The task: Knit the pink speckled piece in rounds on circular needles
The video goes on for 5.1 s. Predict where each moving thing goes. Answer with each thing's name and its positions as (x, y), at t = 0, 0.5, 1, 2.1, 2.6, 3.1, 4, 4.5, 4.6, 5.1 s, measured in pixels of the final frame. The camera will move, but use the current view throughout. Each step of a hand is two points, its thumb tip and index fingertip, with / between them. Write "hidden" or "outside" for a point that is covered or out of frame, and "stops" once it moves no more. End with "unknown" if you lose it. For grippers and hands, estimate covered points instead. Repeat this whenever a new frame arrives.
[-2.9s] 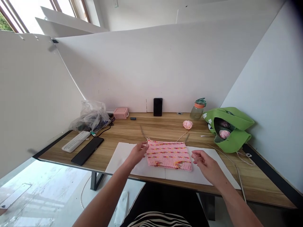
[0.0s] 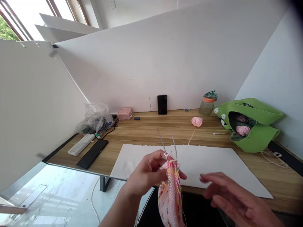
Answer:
pink speckled knitting on circular needles: (170, 194) (171, 203) (163, 211) (163, 215) (166, 208) (168, 189) (178, 179) (167, 163) (169, 161) (168, 160)
left hand: (174, 173)/(173, 167) (171, 185)/(175, 173) (165, 191)/(171, 187) (164, 199)/(172, 194) (167, 178)/(170, 176) (158, 159)/(158, 156) (144, 152)/(141, 148) (144, 150)/(142, 146) (145, 146)/(143, 143) (175, 142)/(172, 146)
right hand: (214, 200)/(202, 177) (203, 173)/(200, 178) (225, 152)/(221, 153) (193, 148)/(192, 152) (240, 146)/(241, 153) (242, 148)/(243, 135) (209, 189)/(218, 198) (182, 147)/(190, 153) (182, 144)/(190, 151) (183, 130)/(179, 142)

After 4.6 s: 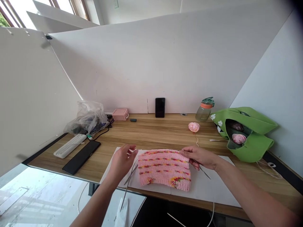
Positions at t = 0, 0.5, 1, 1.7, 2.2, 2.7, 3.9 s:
pink speckled knitting on circular needles: (164, 169) (164, 166) (164, 164) (162, 164) stops
left hand: (140, 151)/(138, 149) (172, 148)/(169, 152) (170, 144)/(162, 150) (162, 147)/(159, 153) (162, 146)/(153, 150) (162, 146)/(156, 152) (164, 146)/(158, 153)
right hand: (180, 151)/(187, 159) (181, 136)/(176, 149) (180, 140)/(176, 149) (183, 137)/(177, 147) (182, 140)/(178, 148) (180, 148)/(177, 147) (182, 146)/(180, 149)

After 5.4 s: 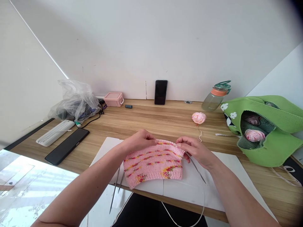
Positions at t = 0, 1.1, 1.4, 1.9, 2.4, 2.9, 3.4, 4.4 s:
pink speckled knitting on circular needles: (153, 163) (154, 165) (155, 165) (156, 167) (158, 170) (158, 172) stops
left hand: (159, 143)/(148, 146) (163, 145)/(154, 152) (164, 146)/(153, 151) (166, 147)/(154, 151) (169, 150)/(156, 153) (171, 152)/(158, 155) (168, 154)/(160, 158) (158, 156)/(158, 157)
right hand: (175, 144)/(177, 148) (173, 146)/(175, 151) (173, 147)/(176, 152) (172, 149)/(176, 154) (172, 150)/(176, 156) (171, 152)/(176, 158) (170, 153)/(174, 159) (170, 154)/(173, 161)

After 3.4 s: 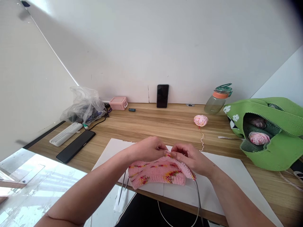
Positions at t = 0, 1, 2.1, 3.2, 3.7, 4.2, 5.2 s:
pink speckled knitting on circular needles: (158, 172) (158, 172) (157, 172) (156, 175) (157, 177) (158, 180) (157, 184)
left hand: (167, 154)/(159, 158) (158, 155)/(158, 157) (152, 154)/(153, 160) (151, 156)/(153, 161) (153, 159)/(155, 162) (152, 162)/(157, 163) (149, 164)/(155, 164)
right hand: (169, 153)/(174, 159) (169, 154)/(173, 162) (167, 157)/(165, 156) (168, 161)/(160, 156) (169, 165)/(158, 159) (169, 171)/(156, 162) (168, 173)/(158, 165)

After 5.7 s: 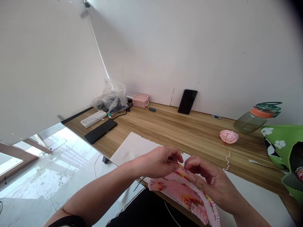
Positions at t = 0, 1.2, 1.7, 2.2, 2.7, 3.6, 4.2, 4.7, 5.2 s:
pink speckled knitting on circular needles: (182, 190) (176, 208) (176, 221) outside outside outside outside outside (174, 226)
left hand: (177, 168)/(183, 166) (168, 190)/(181, 188) (173, 200)/(187, 194) (174, 207)/(189, 199) (177, 214)/(192, 199) (170, 217)/(180, 205) (172, 215)/(184, 205) (170, 212)/(182, 206) (162, 207)/(171, 204)
right hand: (188, 173)/(185, 172) (181, 189)/(182, 194) (183, 199)/(188, 210) (182, 206)/(187, 215) (181, 203)/(184, 214) (192, 224)/outside (190, 223)/outside (182, 219)/(187, 224) outside

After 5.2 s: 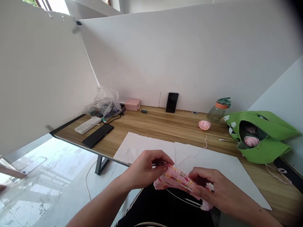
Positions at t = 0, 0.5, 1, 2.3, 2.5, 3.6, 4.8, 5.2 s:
pink speckled knitting on circular needles: (178, 181) (172, 195) (172, 185) (177, 164) (179, 160) (167, 140) (168, 137) (168, 136)
left hand: (168, 170)/(174, 167) (172, 175)/(178, 170) (164, 155)/(167, 138) (187, 143)/(182, 147) (186, 138)/(181, 145) (176, 125)/(177, 127) (176, 124)/(175, 123) (176, 122)/(175, 122)
right hand: (189, 186)/(191, 191) (181, 199)/(183, 203) (179, 172)/(180, 186) (222, 138)/(210, 129) (215, 135)/(208, 134) (179, 118)/(177, 119) (184, 123)/(177, 122) (179, 121)/(177, 122)

